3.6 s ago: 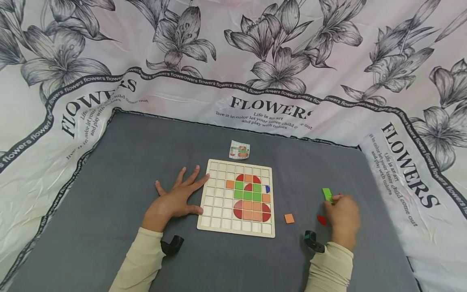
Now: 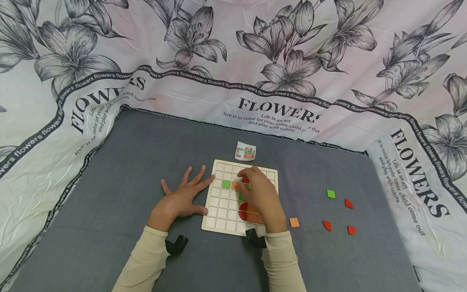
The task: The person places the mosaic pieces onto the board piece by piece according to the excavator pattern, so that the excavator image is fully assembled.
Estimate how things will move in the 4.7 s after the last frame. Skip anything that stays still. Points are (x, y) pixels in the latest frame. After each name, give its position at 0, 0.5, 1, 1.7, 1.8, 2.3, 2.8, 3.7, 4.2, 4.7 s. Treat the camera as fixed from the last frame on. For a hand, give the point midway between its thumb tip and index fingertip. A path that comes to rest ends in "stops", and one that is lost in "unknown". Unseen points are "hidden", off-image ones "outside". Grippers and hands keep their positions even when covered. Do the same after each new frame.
red quarter-circle tile: (349, 204) (349, 204) (349, 203) (349, 202) (349, 202) (346, 201) (335, 192) (250, 174) (228, 178) (219, 180)
right hand: (241, 180) (285, 175) (346, 190) (353, 202) (352, 202) (348, 203) (338, 191) (255, 173) (234, 177) (226, 181)

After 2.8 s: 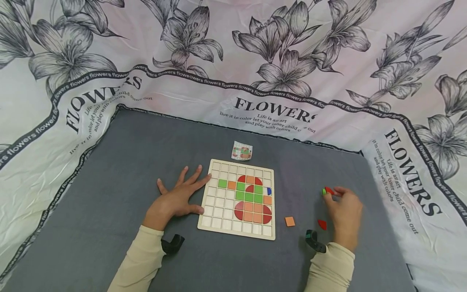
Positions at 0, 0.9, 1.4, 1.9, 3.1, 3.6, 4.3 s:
red quarter-circle tile: (330, 191) (245, 173) (224, 177) (215, 179) (212, 183) stops
right hand: (334, 190) (251, 173) (230, 177) (222, 180) (217, 183) (217, 184) (225, 182)

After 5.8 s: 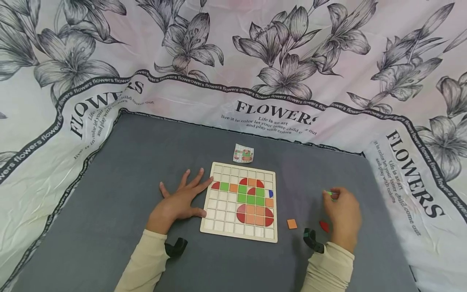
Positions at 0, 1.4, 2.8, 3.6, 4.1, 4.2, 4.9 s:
green square tile: (330, 193) (311, 190) (219, 192) (213, 195) stops
right hand: (330, 189) (315, 191) (224, 193) (219, 194) (219, 194) (218, 194) (215, 192)

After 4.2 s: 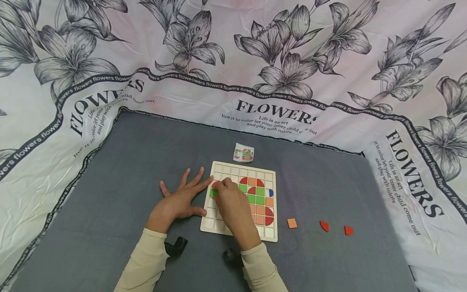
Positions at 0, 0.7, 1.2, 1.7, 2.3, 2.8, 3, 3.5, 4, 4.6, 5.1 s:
orange square tile: (292, 223) (292, 223) (292, 223) (292, 223) (292, 223) (292, 220) (292, 217) (289, 207) (263, 195) (232, 201) (215, 203)
right hand: (218, 193) (215, 191) (229, 187) (267, 186) (298, 214) (296, 221) (296, 218) (295, 208) (269, 195) (236, 202) (220, 205)

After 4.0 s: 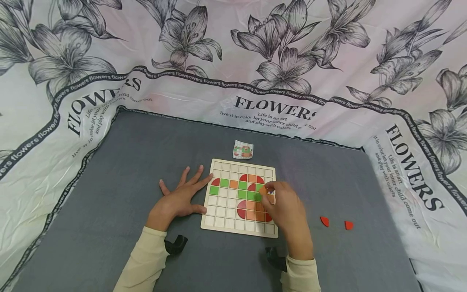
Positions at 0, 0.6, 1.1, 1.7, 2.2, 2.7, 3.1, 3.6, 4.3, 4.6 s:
orange square tile: (263, 191) (231, 198) (215, 200) stops
right hand: (268, 192) (236, 199) (220, 202) (217, 201) (217, 199) (218, 198) (236, 194) (284, 197) (328, 218) (328, 220)

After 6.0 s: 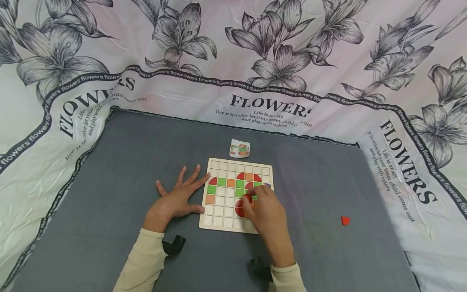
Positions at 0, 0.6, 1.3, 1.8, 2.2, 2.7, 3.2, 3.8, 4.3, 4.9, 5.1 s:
red quarter-circle tile: (248, 199) (213, 210) stops
right hand: (249, 197) (215, 208) (211, 211) (215, 213) (213, 210) (210, 206) (232, 197) (308, 194) (341, 217) (346, 217) (344, 214)

